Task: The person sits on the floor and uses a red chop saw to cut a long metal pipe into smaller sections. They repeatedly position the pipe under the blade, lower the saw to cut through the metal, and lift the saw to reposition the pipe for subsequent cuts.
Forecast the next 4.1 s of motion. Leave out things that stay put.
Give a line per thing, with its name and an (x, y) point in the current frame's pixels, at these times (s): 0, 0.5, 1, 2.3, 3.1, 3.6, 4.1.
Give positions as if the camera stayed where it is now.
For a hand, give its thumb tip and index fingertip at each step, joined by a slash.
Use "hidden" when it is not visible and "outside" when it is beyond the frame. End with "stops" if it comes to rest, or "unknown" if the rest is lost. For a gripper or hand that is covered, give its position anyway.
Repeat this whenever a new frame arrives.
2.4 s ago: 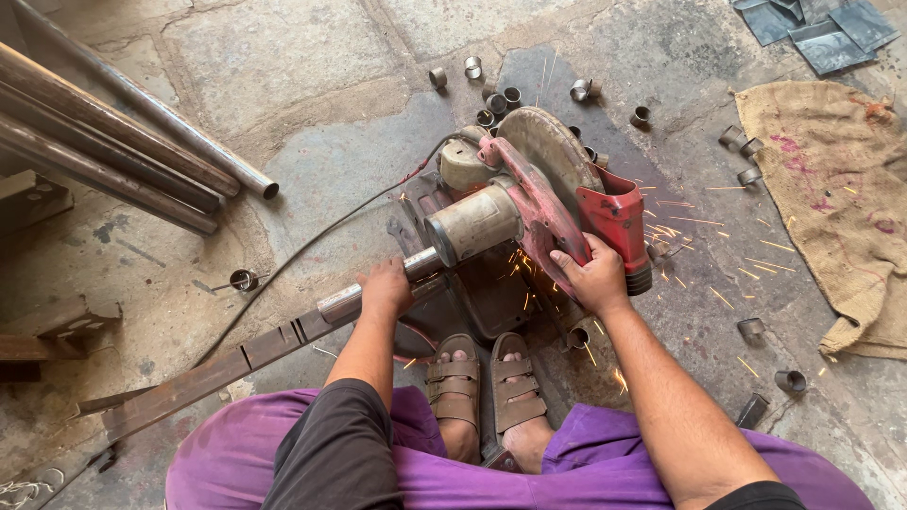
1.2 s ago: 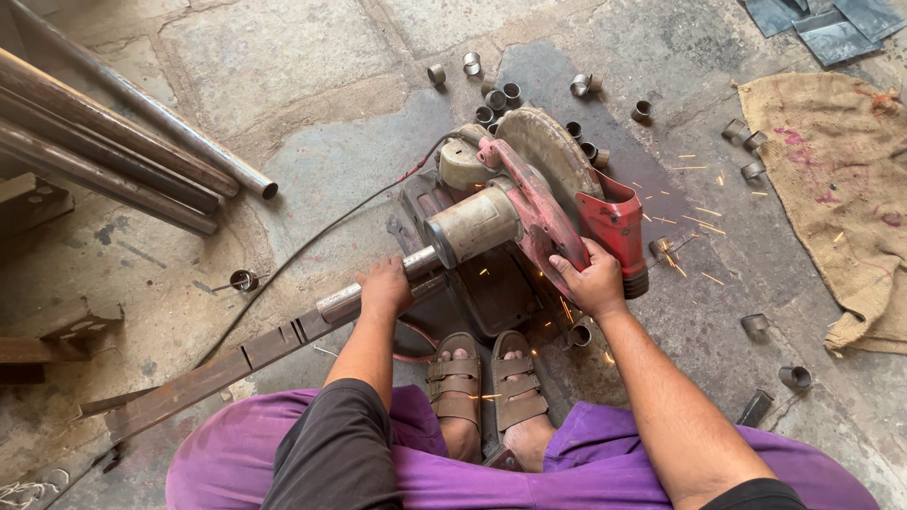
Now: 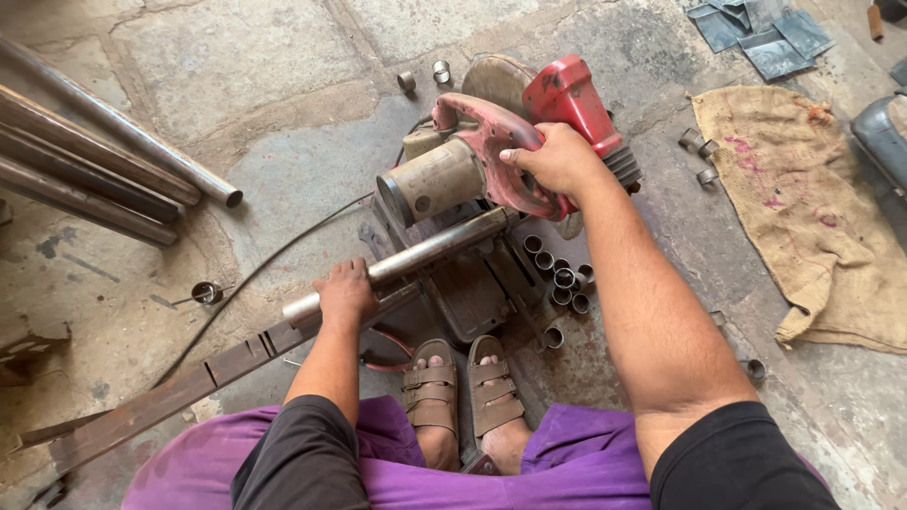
red chop saw: (499, 159) (496, 161) (494, 163) (501, 196) (500, 203) stops
right hand: (503, 158)/(516, 156) (503, 160)/(517, 160) (503, 162)/(517, 162) (517, 221)/(533, 209) (520, 239)/(532, 226) stops

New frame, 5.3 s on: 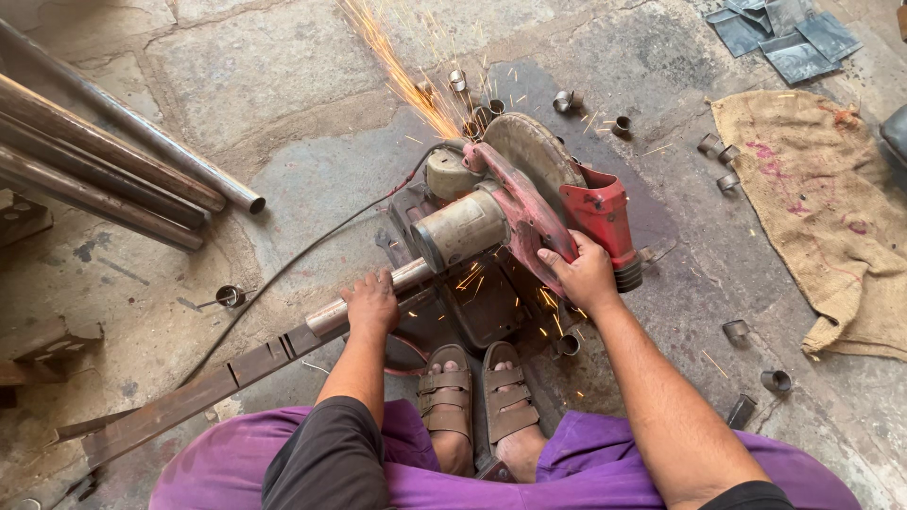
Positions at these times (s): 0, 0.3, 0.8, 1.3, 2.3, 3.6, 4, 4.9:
red chop saw: (520, 215) (520, 216) (520, 219) (520, 221) (519, 224) (513, 163) stops
left hand: (386, 294)/(383, 274) (385, 291)/(383, 275) (384, 293)/(383, 274) (385, 292)/(384, 272) (385, 292)/(383, 271) (397, 295)/(387, 269) (400, 294)/(389, 272) (409, 294)/(394, 275)
right hand: (541, 253)/(552, 237) (543, 255)/(552, 238) (541, 258)/(552, 242) (542, 262)/(552, 244) (542, 266)/(553, 250) (524, 161)/(540, 161) (526, 160)/(539, 164) (528, 168)/(543, 169)

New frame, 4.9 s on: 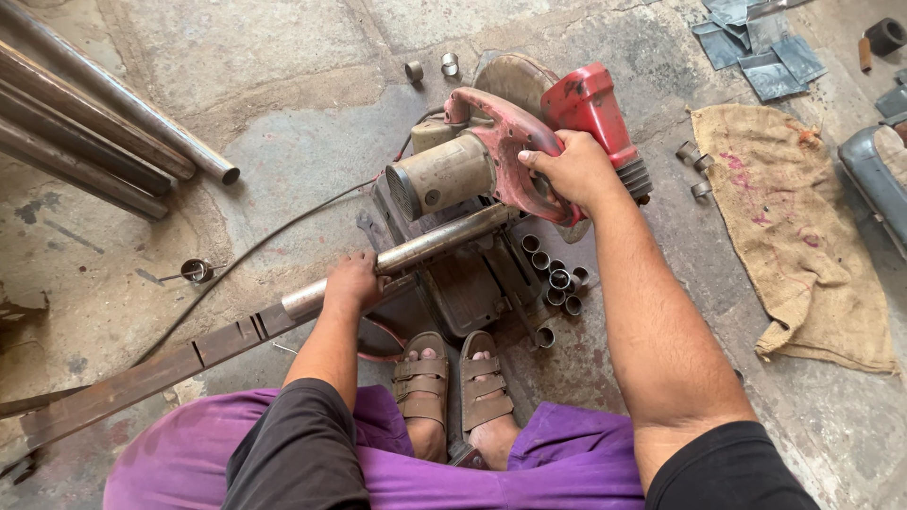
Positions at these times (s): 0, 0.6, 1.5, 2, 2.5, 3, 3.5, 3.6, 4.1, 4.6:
red chop saw: (507, 157) (509, 175) (509, 196) (508, 197) (509, 197) (509, 197) (510, 200) (509, 201) (509, 189) (497, 137)
left hand: (387, 281)/(372, 261) (387, 278)/(369, 257) (369, 277)/(366, 254) (369, 279)/(367, 253) (370, 279)/(367, 255) (368, 280)/(367, 251) (370, 278)/(368, 254) stops
right hand: (522, 158)/(535, 161) (528, 197)/(542, 193) (528, 231)/(541, 221) (526, 234)/(540, 222) (527, 235)/(539, 222) (528, 236)/(539, 223) (529, 241)/(539, 226) (529, 242)/(540, 226) (526, 219)/(543, 205) (506, 108)/(520, 122)

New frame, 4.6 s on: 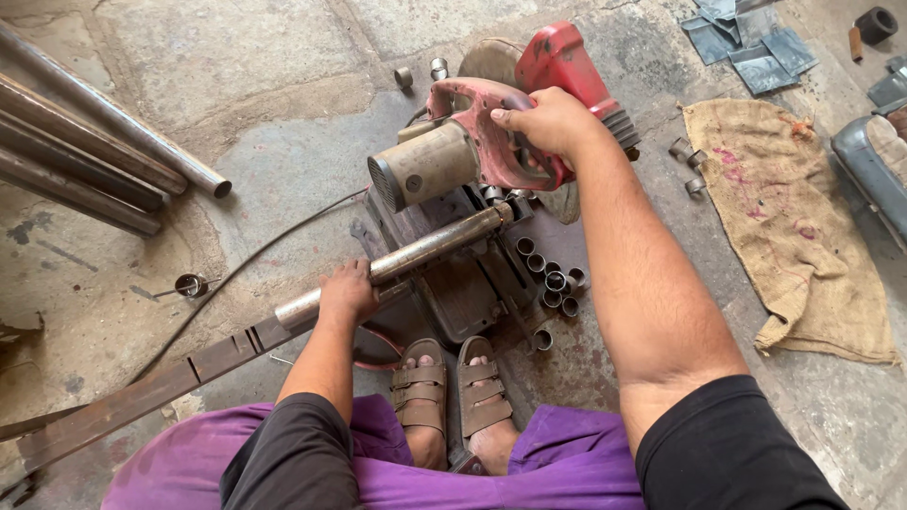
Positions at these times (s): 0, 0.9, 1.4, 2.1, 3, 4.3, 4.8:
red chop saw: (486, 147) (489, 147) (485, 148) (484, 151) (494, 197) (496, 204) (494, 210)
shiny metal pipe: (393, 265) (416, 275) (400, 262) (397, 260) stops
left hand: (371, 290)/(363, 262) (395, 295)/(392, 265) (384, 288)/(376, 257) (373, 289)/(364, 264) (375, 289)/(362, 260) (365, 291)/(359, 261) (362, 293)/(359, 263)
right hand: (494, 118)/(509, 131) (493, 118)/(505, 130) (490, 121)/(503, 132) (491, 124)/(506, 134) (511, 226)/(530, 215) (510, 238)/(525, 224) (509, 241)/(524, 226)

